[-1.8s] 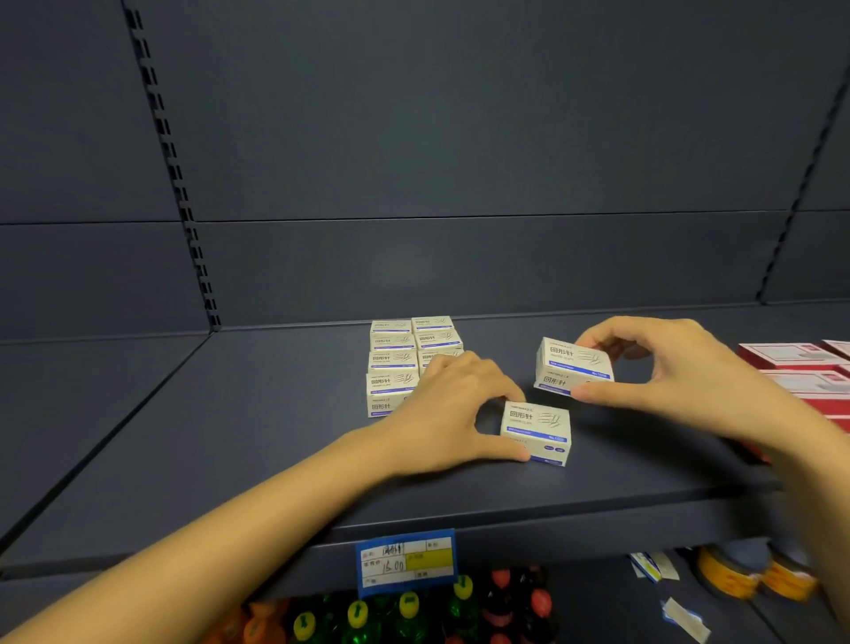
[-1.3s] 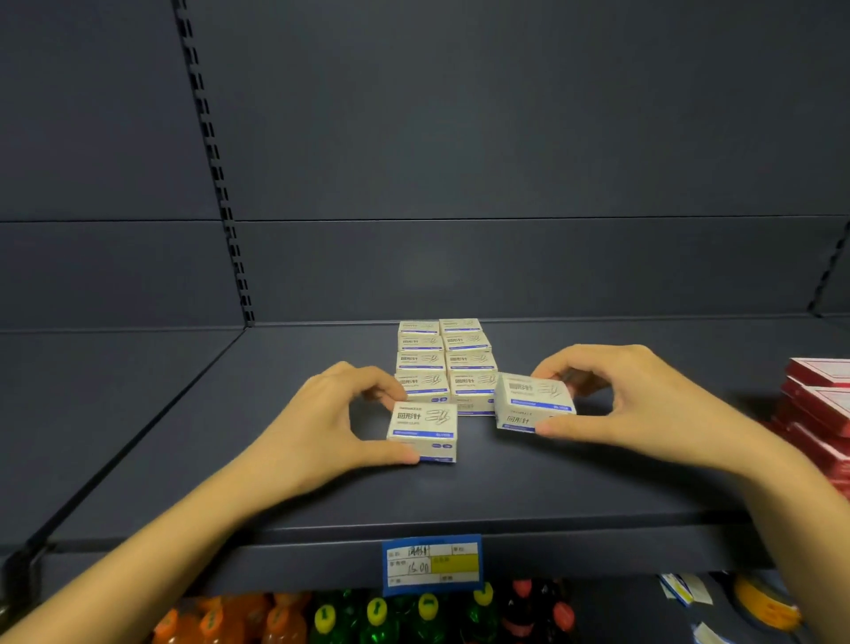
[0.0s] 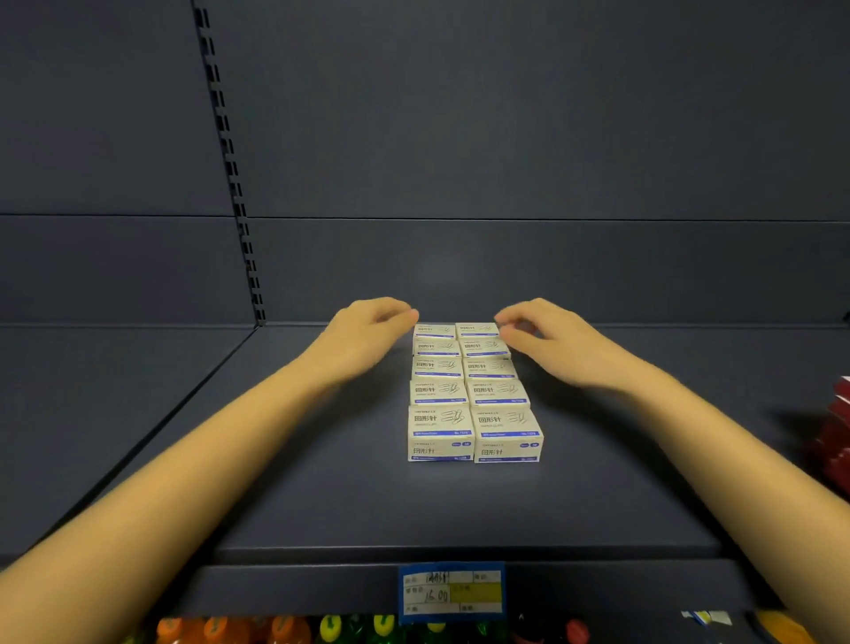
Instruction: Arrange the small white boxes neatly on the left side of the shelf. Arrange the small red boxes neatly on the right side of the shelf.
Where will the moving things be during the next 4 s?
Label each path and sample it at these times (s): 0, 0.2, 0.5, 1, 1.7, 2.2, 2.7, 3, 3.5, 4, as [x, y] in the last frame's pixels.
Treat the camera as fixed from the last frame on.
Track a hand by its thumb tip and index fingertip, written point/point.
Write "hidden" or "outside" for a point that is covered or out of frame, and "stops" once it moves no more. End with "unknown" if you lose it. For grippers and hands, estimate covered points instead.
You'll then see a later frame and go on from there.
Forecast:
left hand: [417, 312]/[419, 311] [417, 308]/[432, 312] [418, 321]/[438, 323] [417, 330]/[432, 325] [416, 333]/[435, 346] [417, 342]/[455, 358] [475, 337]/[477, 349] [626, 346]/[620, 350] outside outside
right hand: [499, 327]/[491, 326] [486, 314]/[488, 328] [483, 318]/[483, 337] [482, 328]/[469, 328] [503, 329]/[477, 354] [508, 341]/[474, 366] [585, 365]/[556, 360] [727, 345]/[684, 338] outside outside

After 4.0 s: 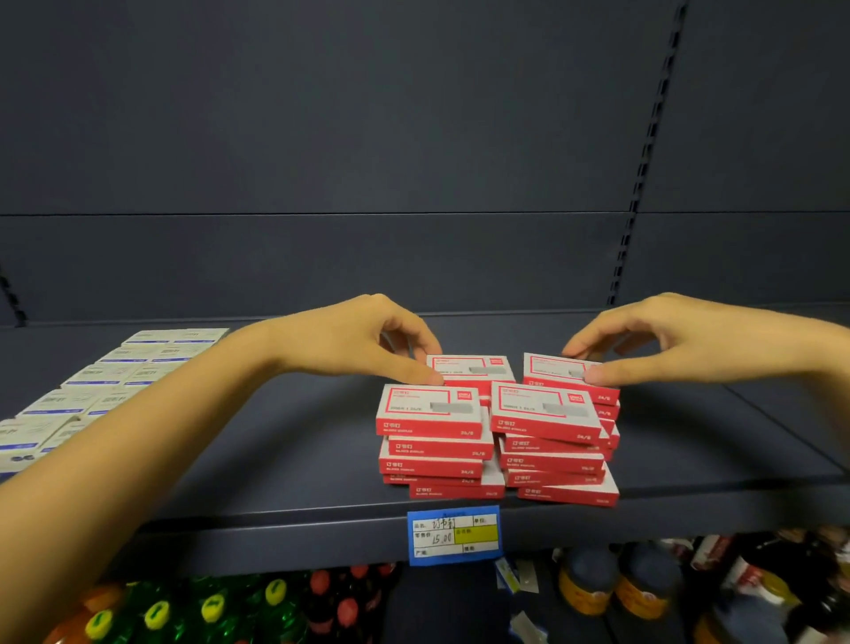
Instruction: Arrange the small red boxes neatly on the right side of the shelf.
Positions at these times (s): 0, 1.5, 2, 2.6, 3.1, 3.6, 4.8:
red staple box: [470, 369] [401, 344] [402, 342] [391, 340] stops
red staple box: [570, 374] [456, 341] [455, 340] [437, 337] stops
red staple box: [429, 410] [429, 410] [429, 410] [431, 407] [422, 393] [396, 327] [394, 325]
red staple box: [545, 410] [545, 410] [545, 410] [545, 410] [546, 410] [492, 311] [449, 327]
left hand: [439, 374]/[447, 364] [383, 341]/[388, 329] [384, 340]/[386, 331] [399, 410]/[409, 381] [401, 409]/[406, 379] [384, 330]/[381, 319] [395, 331]/[394, 298]
right hand: [591, 383]/[556, 366] [469, 342]/[459, 327] [469, 343]/[460, 325] [555, 367]/[523, 352] [579, 450]/[541, 390] [509, 324]/[499, 310] [487, 308]/[480, 292]

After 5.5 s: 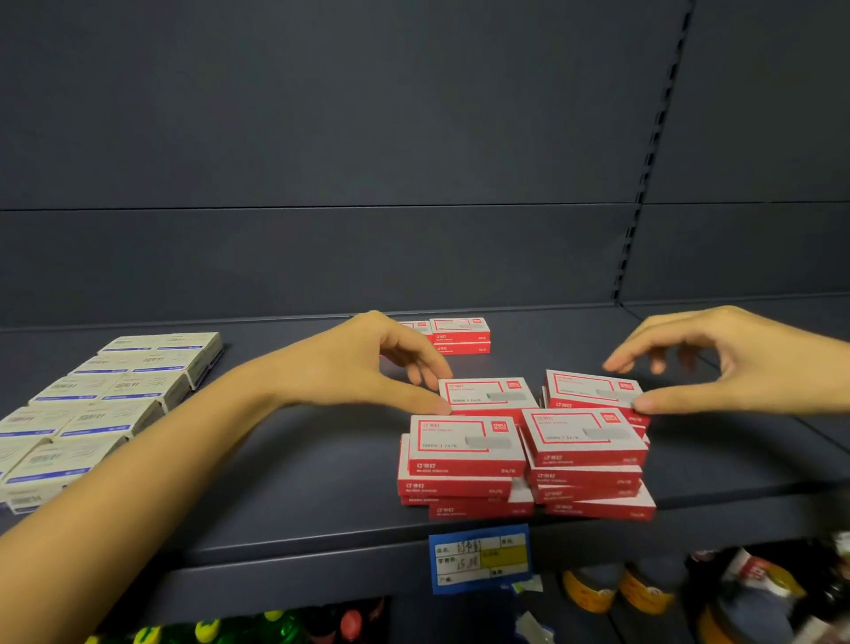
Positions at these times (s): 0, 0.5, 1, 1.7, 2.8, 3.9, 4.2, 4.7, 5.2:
red staple box: [487, 394] [477, 384] [406, 353] [406, 362] [403, 368] stops
red staple box: [595, 392] [594, 389] [501, 352] [465, 358] [463, 365] stops
red staple box: [465, 445] [465, 445] [465, 445] [465, 445] [465, 444] [400, 356] [404, 352] stops
red staple box: [583, 434] [583, 434] [583, 434] [583, 434] [582, 435] [490, 344] [473, 347] [466, 345] [465, 345]
red staple box: [453, 487] [453, 487] [453, 487] [453, 487] [453, 487] [453, 487] [453, 487] [453, 487] [453, 464]
left hand: [449, 403]/[462, 385] [436, 390]/[442, 373] [378, 362]/[381, 349] [380, 368]/[384, 353] [432, 474]/[442, 422] [386, 364]/[389, 352] [385, 360]/[380, 347] [386, 355]/[379, 335] [412, 468]/[425, 426]
right hand: [657, 412]/[597, 365] [646, 419]/[607, 383] [524, 360]/[514, 346] [486, 364]/[481, 344] [618, 421]/[566, 377] [504, 347]/[495, 325] [485, 351]/[478, 331] [479, 345]/[475, 333] [530, 395]/[496, 385]

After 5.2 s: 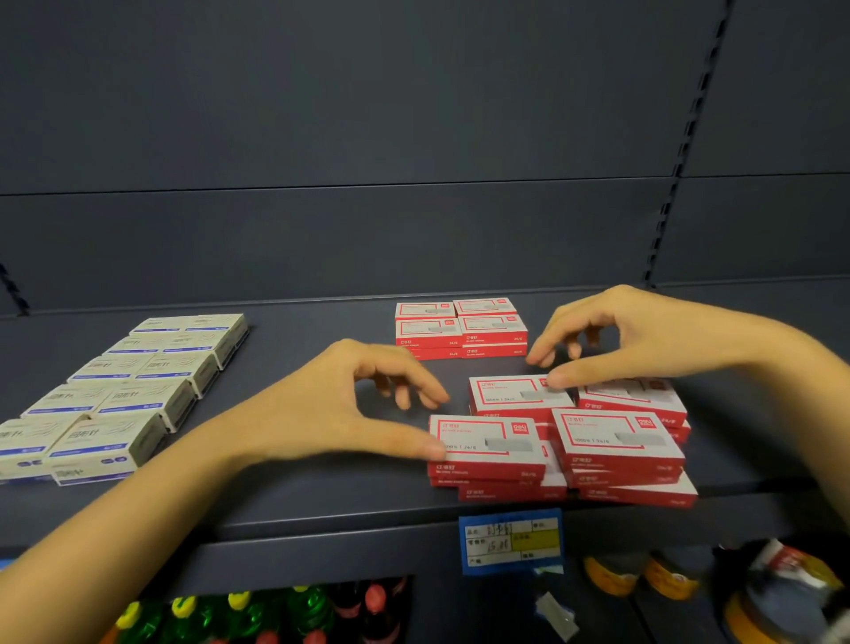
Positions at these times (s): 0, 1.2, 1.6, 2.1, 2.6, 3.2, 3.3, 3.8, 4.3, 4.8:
red staple box: [486, 446] [423, 367] [431, 368] [433, 369] [437, 376] stops
red staple box: [519, 394] [512, 350] [505, 363] [504, 366] [511, 375] stops
red staple box: [482, 482] [482, 482] [482, 482] [482, 482] [494, 465] [452, 411] [440, 376] [431, 358] stops
red staple box: [616, 441] [616, 441] [616, 441] [616, 441] [623, 444] [631, 445] [631, 433] [528, 348] [500, 351] [498, 350]
left hand: [443, 449]/[454, 407] [403, 377]/[398, 361] [410, 379]/[410, 359] [413, 373]/[407, 346] [461, 492]/[470, 436] [419, 436]/[431, 383] [410, 403]/[418, 356] [413, 369]/[407, 340] [414, 368]/[406, 340] [500, 429]/[499, 388]
right hand: [564, 377]/[526, 367] [507, 353]/[506, 337] [502, 366]/[497, 346] [504, 353]/[498, 341] [633, 419]/[591, 396] [671, 488]/[612, 418] [665, 474]/[612, 406] [541, 357]/[528, 333] [509, 355]/[494, 328] [622, 370]/[589, 346]

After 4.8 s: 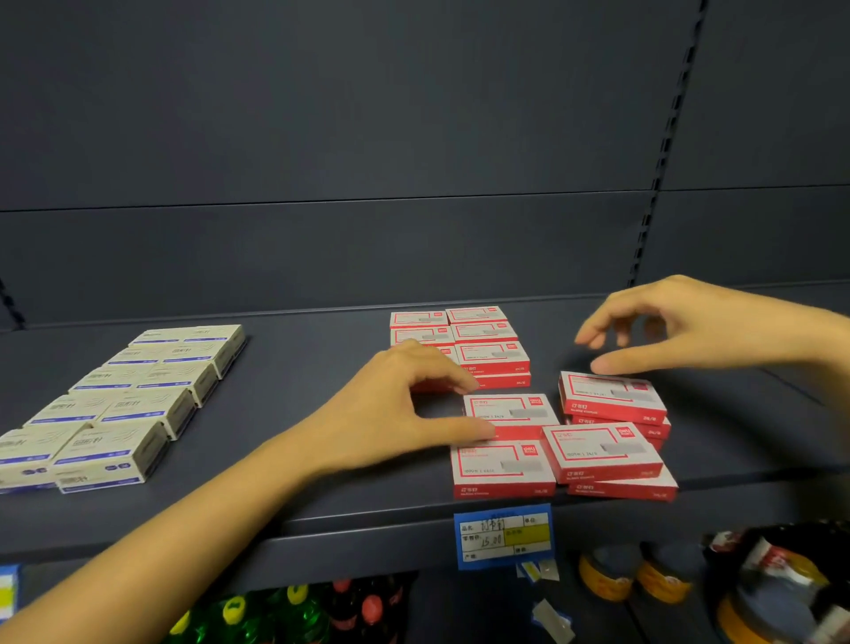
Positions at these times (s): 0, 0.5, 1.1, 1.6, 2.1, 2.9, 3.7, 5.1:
red staple box: [510, 412] [501, 404] [420, 399] [424, 400] [425, 415] stops
red staple box: [611, 396] [611, 395] [518, 375] [492, 391] [489, 400] [489, 400] [489, 400] hidden
red staple box: [502, 467] [502, 467] [502, 467] [502, 467] [501, 469] [386, 402] [414, 390] [435, 385]
red staple box: hidden [506, 426] [506, 426] [506, 426] [503, 421] [501, 429] [505, 382] [506, 381]
red staple box: [602, 450] [602, 450] [602, 450] [602, 450] [602, 450] [602, 450] [602, 450] [569, 436]
red staple box: [640, 429] [640, 429] [640, 429] [640, 429] [640, 429] [640, 429] [640, 429] [626, 415]
left hand: [492, 428]/[490, 390] [489, 422]/[487, 388] [404, 415]/[403, 379] [402, 418]/[398, 383] [491, 499]/[476, 448] [370, 435]/[368, 388] [396, 405]/[388, 377] [558, 460]/[535, 417]
right hand: [604, 371]/[575, 350] [631, 420]/[610, 386] [523, 385]/[507, 347] [512, 398]/[501, 385] [530, 421]/[522, 405] [518, 436]/[527, 406] [520, 384]/[528, 360] [649, 434]/[638, 411]

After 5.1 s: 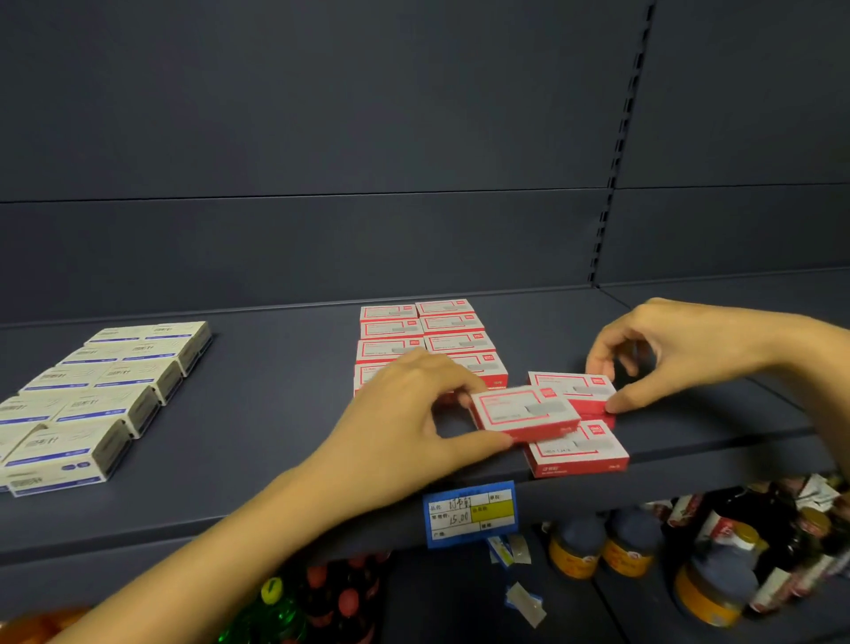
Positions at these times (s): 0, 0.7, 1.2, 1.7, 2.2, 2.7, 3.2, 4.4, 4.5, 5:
red staple box: [525, 412] [399, 434] [402, 422] [406, 445] stops
red staple box: [575, 390] [490, 406] [483, 409] [487, 415] stops
red staple box: [576, 450] [576, 450] [576, 450] [576, 450] [578, 447] [428, 403] [400, 414] [404, 422] stops
red staple box: [598, 420] [598, 420] [598, 420] [569, 402] [593, 384] [540, 383] [490, 398] [490, 407] stops
left hand: [517, 437]/[497, 400] [378, 464]/[368, 420] [386, 445]/[373, 408] [500, 441]/[477, 404] [572, 465]/[551, 413] [425, 431]/[407, 385] [390, 438]/[377, 394] [367, 280]/[389, 299] [368, 280]/[392, 302] [373, 284]/[399, 312]
right hand: [602, 411]/[592, 392] [518, 416]/[503, 390] [515, 405]/[499, 385] [597, 422]/[568, 399] [619, 403]/[602, 376] [567, 401]/[546, 371] [515, 411]/[492, 376] [439, 278]/[421, 298] [439, 278]/[419, 301] [441, 280]/[417, 310]

